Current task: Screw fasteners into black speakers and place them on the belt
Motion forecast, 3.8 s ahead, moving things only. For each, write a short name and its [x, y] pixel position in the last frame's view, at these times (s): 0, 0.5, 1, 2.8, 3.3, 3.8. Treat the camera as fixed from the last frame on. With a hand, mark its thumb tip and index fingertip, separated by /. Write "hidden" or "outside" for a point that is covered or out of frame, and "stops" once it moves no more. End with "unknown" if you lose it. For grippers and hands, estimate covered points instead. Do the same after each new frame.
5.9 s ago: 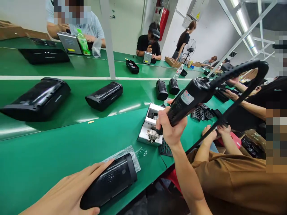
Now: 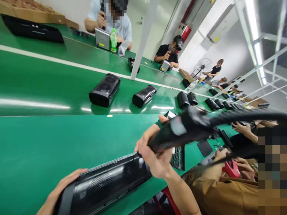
black electric screwdriver: [175, 131] [240, 126] [256, 144] [171, 126] [218, 124] hidden
black speaker with perforated grille: hidden hidden [112, 180] [109, 181] [115, 179] [121, 177]
right hand: [145, 150]/[158, 131] [206, 122]/[218, 119] [210, 136]/[218, 143] [116, 149]/[139, 127] [190, 120]/[202, 118] unknown

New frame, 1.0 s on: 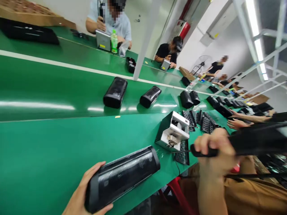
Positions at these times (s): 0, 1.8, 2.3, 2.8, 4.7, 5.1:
black electric screwdriver: [249, 140] [181, 128] [219, 123] hidden [216, 132] hidden
black speaker with perforated grille: [123, 177] [121, 179] [126, 177] [132, 175] [123, 180] [131, 175]
right hand: [212, 135]/[219, 140] [139, 148]/[154, 130] [194, 121]/[204, 119] [82, 157]/[106, 128] [194, 128]/[202, 124] unknown

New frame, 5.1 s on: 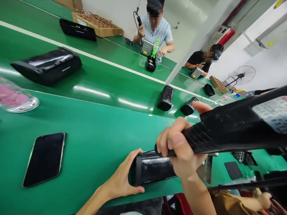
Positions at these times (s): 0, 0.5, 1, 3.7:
black electric screwdriver: [238, 127] outside [263, 152] [251, 144]
black speaker with perforated grille: [161, 167] [154, 168] hidden [147, 162]
left hand: [144, 191]/[140, 150] [139, 177]/[137, 150] unknown
right hand: [169, 132]/[192, 107] [264, 143]/[266, 150] [238, 142]/[249, 143] [230, 142]/[236, 139]

